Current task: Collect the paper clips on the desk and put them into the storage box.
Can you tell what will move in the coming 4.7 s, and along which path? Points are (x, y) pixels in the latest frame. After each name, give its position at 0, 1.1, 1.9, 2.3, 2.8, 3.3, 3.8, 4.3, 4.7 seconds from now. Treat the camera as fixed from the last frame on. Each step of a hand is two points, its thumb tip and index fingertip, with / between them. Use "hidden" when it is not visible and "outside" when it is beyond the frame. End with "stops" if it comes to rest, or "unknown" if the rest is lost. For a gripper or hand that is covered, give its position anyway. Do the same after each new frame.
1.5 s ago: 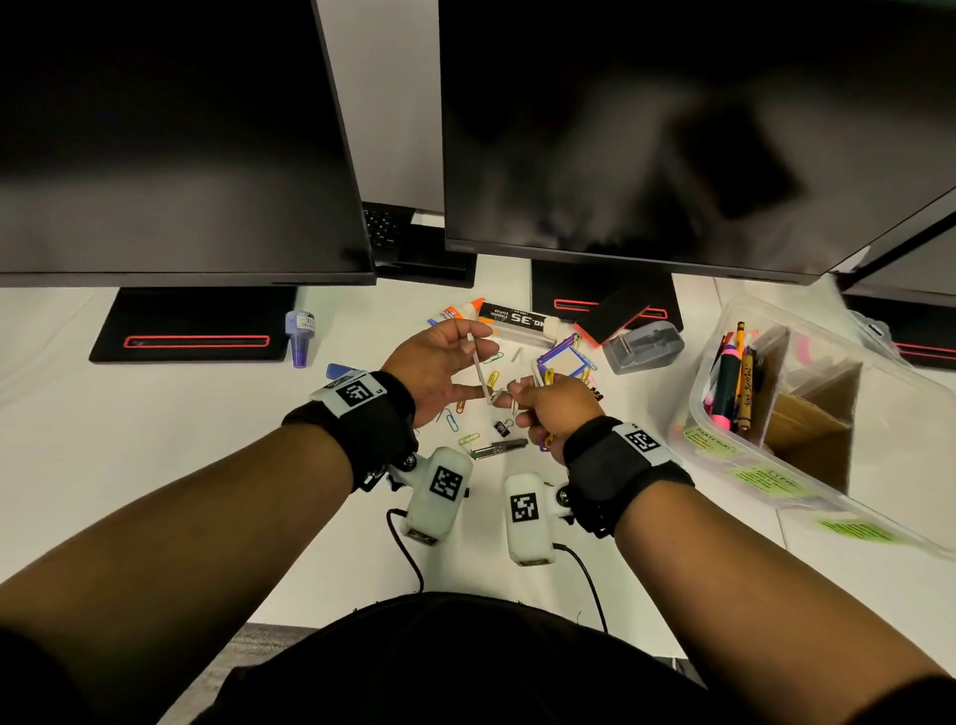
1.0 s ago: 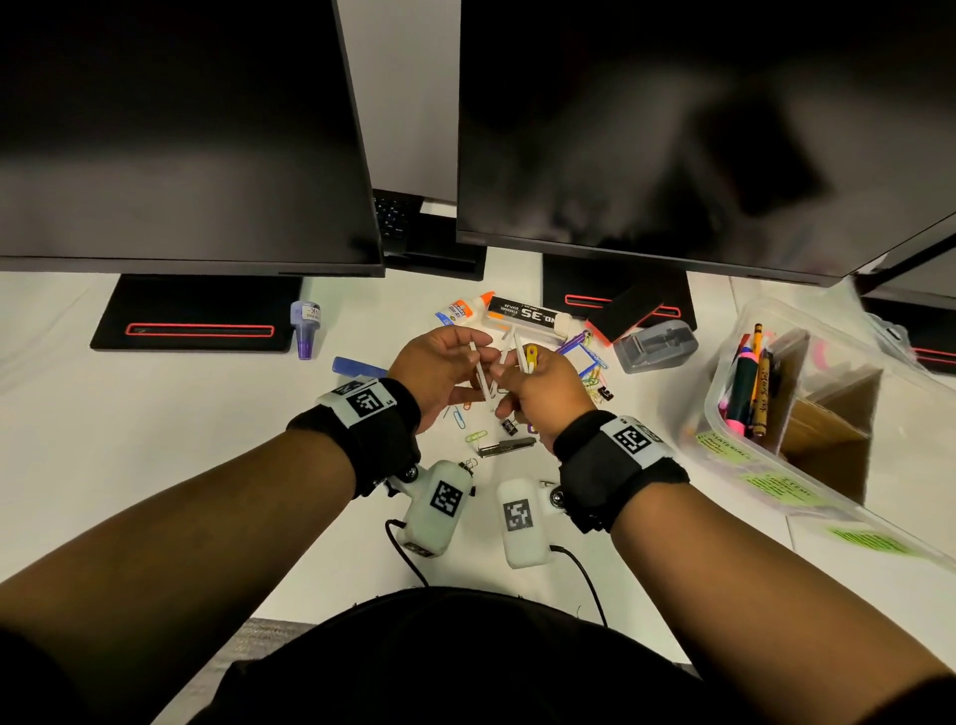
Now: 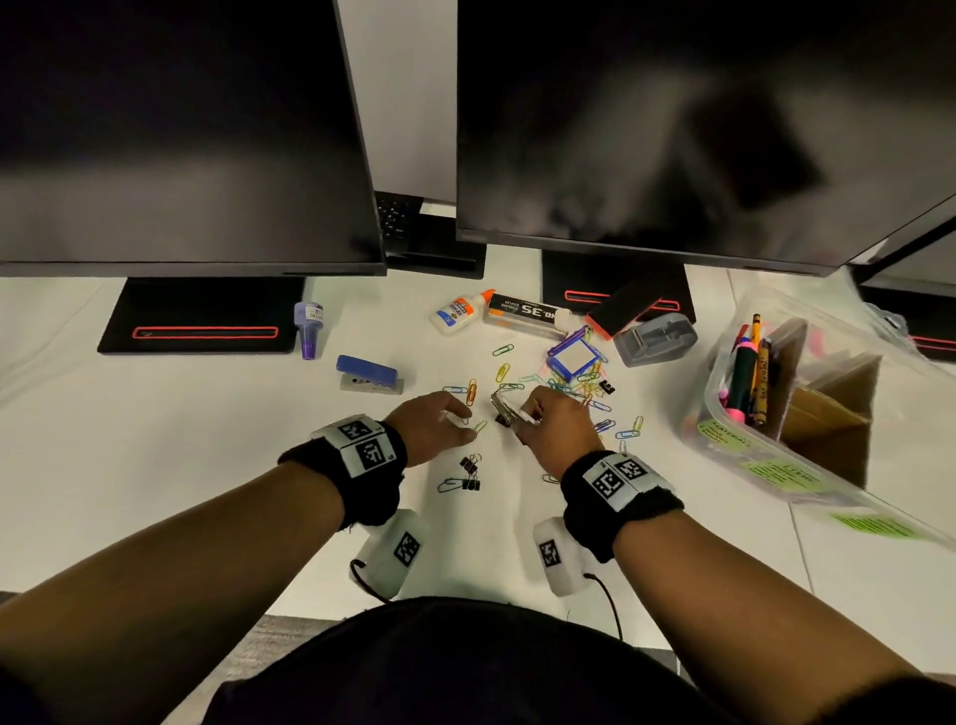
small blue and white box: (574, 357) (567, 358) (569, 402) stops
slim purple fastener: (569, 338) (569, 338) (569, 338) (568, 351) (602, 354) (640, 426) (643, 439) (634, 447) (829, 383)
silver metal fastener: (505, 408) (441, 359) (481, 422) (476, 432) hidden hidden hidden (533, 405) (595, 338)
greenish metal fastener: (574, 411) (574, 411) (574, 411) (574, 411) (574, 411) (584, 422) (592, 431) hidden hidden
white plastic fasteners: (518, 411) (575, 350) (585, 342) (561, 342) (600, 324) (621, 381) (640, 435) (631, 417) (707, 405)
left hand: (475, 430)/(466, 414) (443, 379)/(439, 384) (479, 395)/(472, 399) (469, 399)/(485, 404) (514, 411)/(532, 412) (565, 435)/(539, 419) (525, 435)/(516, 424) (524, 408)/(517, 404) (575, 336)/(575, 364)
right hand: (517, 417)/(524, 420) (579, 361)/(579, 341) (597, 358)/(586, 340) (569, 349)/(559, 334) (587, 326)/(597, 329) (629, 426)/(628, 429) (640, 444)/(636, 439) (610, 428)/(603, 427) (770, 354)/(769, 356)

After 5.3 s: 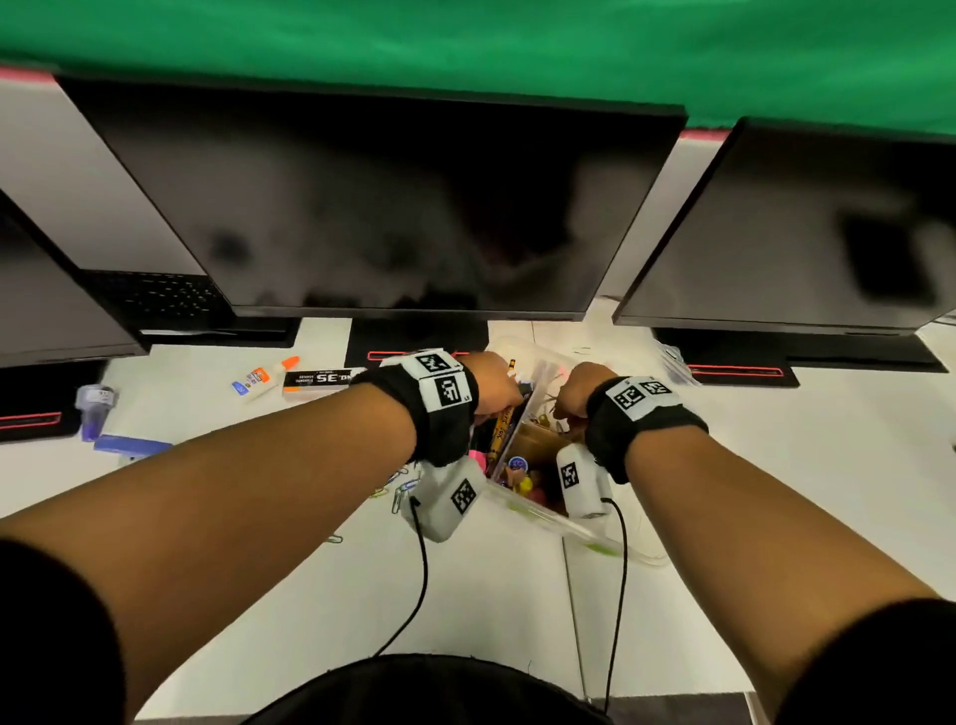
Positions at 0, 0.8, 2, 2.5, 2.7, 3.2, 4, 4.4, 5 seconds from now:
small blue and white box: (353, 457) (353, 457) (353, 457) (341, 460) (339, 444) (319, 439) (376, 405) stops
bunch of colorful paper clips and binder clips: (400, 490) (400, 490) (400, 490) (400, 490) (400, 490) (400, 490) (391, 501) (381, 501) (346, 510)
silver metal fastener: (411, 395) (549, 392) hidden hidden hidden hidden hidden hidden hidden
white plastic fasteners: (556, 420) (587, 420) hidden hidden hidden hidden hidden hidden hidden
left hand: (521, 394)/(509, 406) (534, 378)/(557, 369) (244, 547)/(243, 492) (221, 506)/(234, 472) (210, 498)/(206, 449) (235, 491)/(251, 447) (297, 442)/(303, 402) (320, 444)/(322, 408) (239, 490)/(258, 459)
right hand: (555, 412)/(560, 406) (593, 436)/(593, 439) (369, 523)/(402, 470) (355, 470)/(346, 429) (350, 445)/(356, 431) (318, 460)/(334, 418) (384, 426)/(406, 408) (342, 480)/(372, 449) (301, 453)/(317, 418)

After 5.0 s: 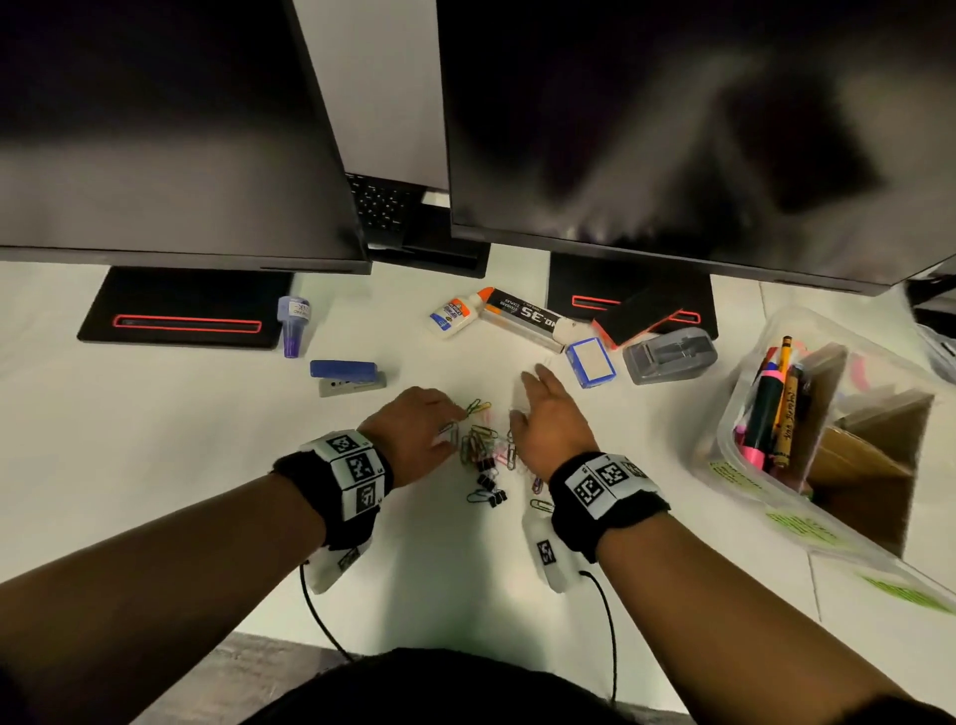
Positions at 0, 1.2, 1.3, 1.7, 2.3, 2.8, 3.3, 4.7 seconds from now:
bunch of colorful paper clips and binder clips: (484, 450) (511, 457) (508, 460) (525, 455) (582, 414) (603, 405) (627, 388) hidden
left hand: (456, 440)/(466, 406) (505, 512)/(500, 417) (509, 501)/(507, 432) (515, 469)/(518, 446) (569, 412)/(577, 405) (581, 401)/(587, 394) (604, 379)/(612, 374) (791, 367)/(812, 360)
right hand: (515, 408)/(525, 369) (502, 511)/(532, 413) (500, 506)/(511, 428) (534, 467)/(533, 449) (601, 423)/(591, 413) (622, 412)/(615, 405) (640, 401)/(645, 399) (897, 419)/(897, 424)

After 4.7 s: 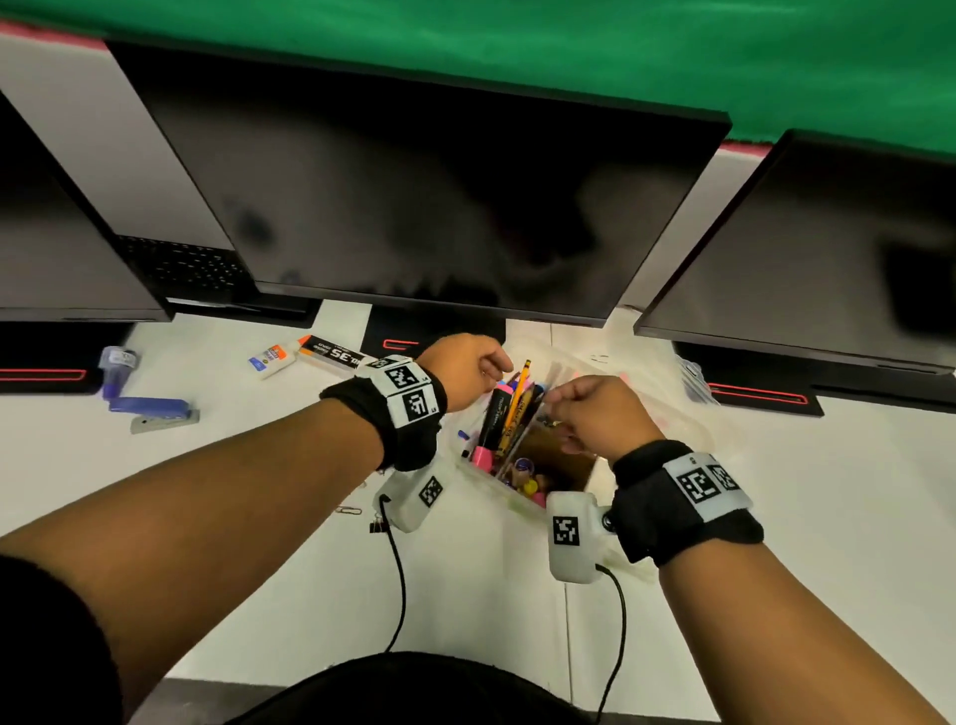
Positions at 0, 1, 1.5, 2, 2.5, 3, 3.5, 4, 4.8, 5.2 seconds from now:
bunch of colorful paper clips and binder clips: hidden (349, 464) (342, 460) (340, 464) (340, 461) (338, 454) (333, 464) (357, 395) (571, 413) (567, 416)
left hand: (486, 375)/(508, 370) (310, 487)/(313, 444) (330, 505)/(319, 419) (316, 480)/(316, 430) (319, 493)/(316, 428) (324, 446)/(328, 437) (324, 455)/(326, 457) (350, 389)/(350, 390) (555, 391)/(566, 379) (454, 377)/(470, 367)
right hand: (551, 407)/(541, 409) (335, 488)/(369, 446) (329, 480)/(365, 421) (318, 485)/(363, 424) (317, 497)/(357, 424) (322, 457)/(334, 446) (335, 453)/(334, 457) (364, 389)/(359, 393) (586, 410)/(576, 396) (523, 370)/(503, 369)

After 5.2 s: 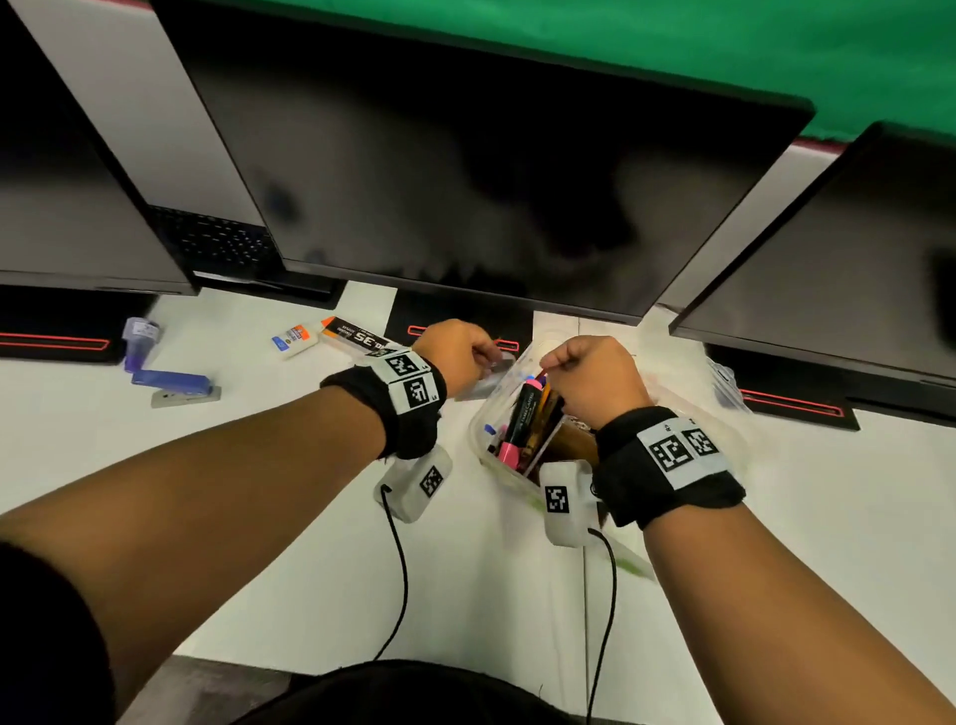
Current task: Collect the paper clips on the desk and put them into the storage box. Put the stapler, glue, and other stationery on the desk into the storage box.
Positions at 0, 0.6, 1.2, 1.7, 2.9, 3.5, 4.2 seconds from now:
left hand: (483, 370)/(499, 361) (325, 494)/(331, 429) (341, 463)/(342, 435) (334, 456)/(333, 450) (306, 417)/(313, 415) (522, 371)/(528, 367) (567, 378)/(578, 380)
right hand: (556, 367)/(537, 365) (378, 450)/(390, 408) (369, 449)/(368, 446) (364, 457)/(372, 452) (370, 452)/(372, 456) (571, 386)/(564, 395) (611, 394)/(606, 394)

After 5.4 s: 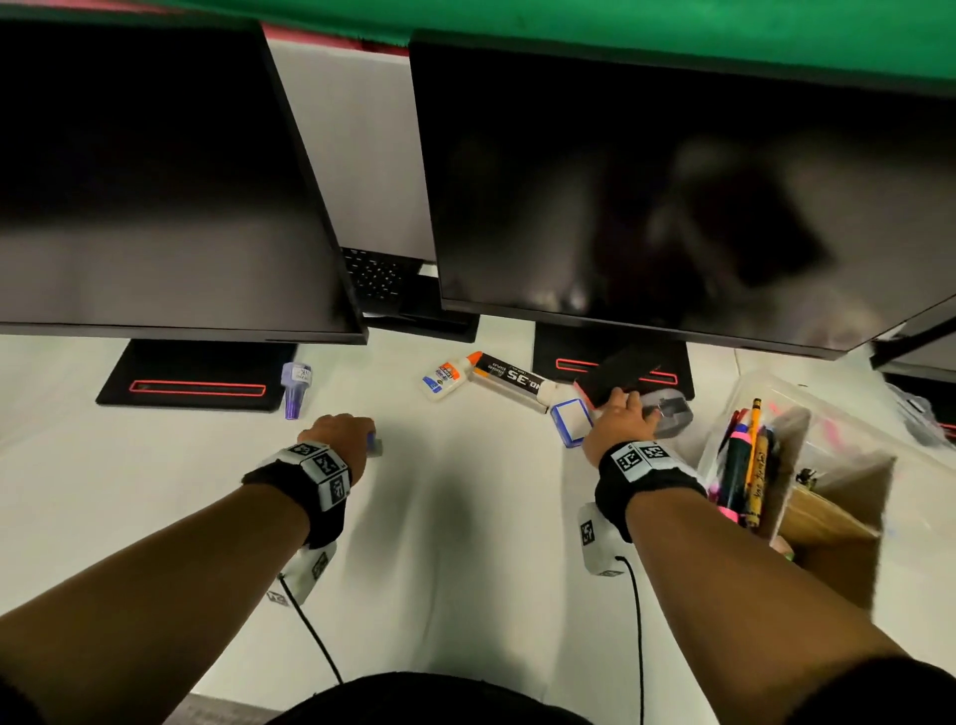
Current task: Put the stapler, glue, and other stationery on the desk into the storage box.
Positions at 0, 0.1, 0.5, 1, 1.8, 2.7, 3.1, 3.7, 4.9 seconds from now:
blue mini stapler: (372, 444) (380, 446) (496, 476) (535, 498) stops
grey hole punch: (668, 411) (662, 415) (612, 467) (597, 488) (665, 541) (846, 578) (840, 569) (840, 581) (834, 577)
black No. 35 staple box: (511, 381) (511, 381) (511, 381) (517, 380) (560, 402) (752, 507) (770, 494) (770, 493) (855, 515)
left hand: (355, 452)/(368, 444) (363, 453)/(375, 448) (488, 484)/(495, 462) (510, 414)/(518, 386) (567, 433)/(561, 399) (818, 527)/(772, 505) (849, 515)/(792, 479) (850, 510)/(798, 477) (752, 556)/(749, 533)
right hand: (599, 435)/(618, 391) (591, 443)/(613, 398) (574, 526)/(559, 490) (581, 521)/(609, 465) (657, 548)/(684, 477) (878, 570)/(880, 576) (905, 565)/(883, 550) (896, 593)/(901, 600) (906, 552)/(908, 492)

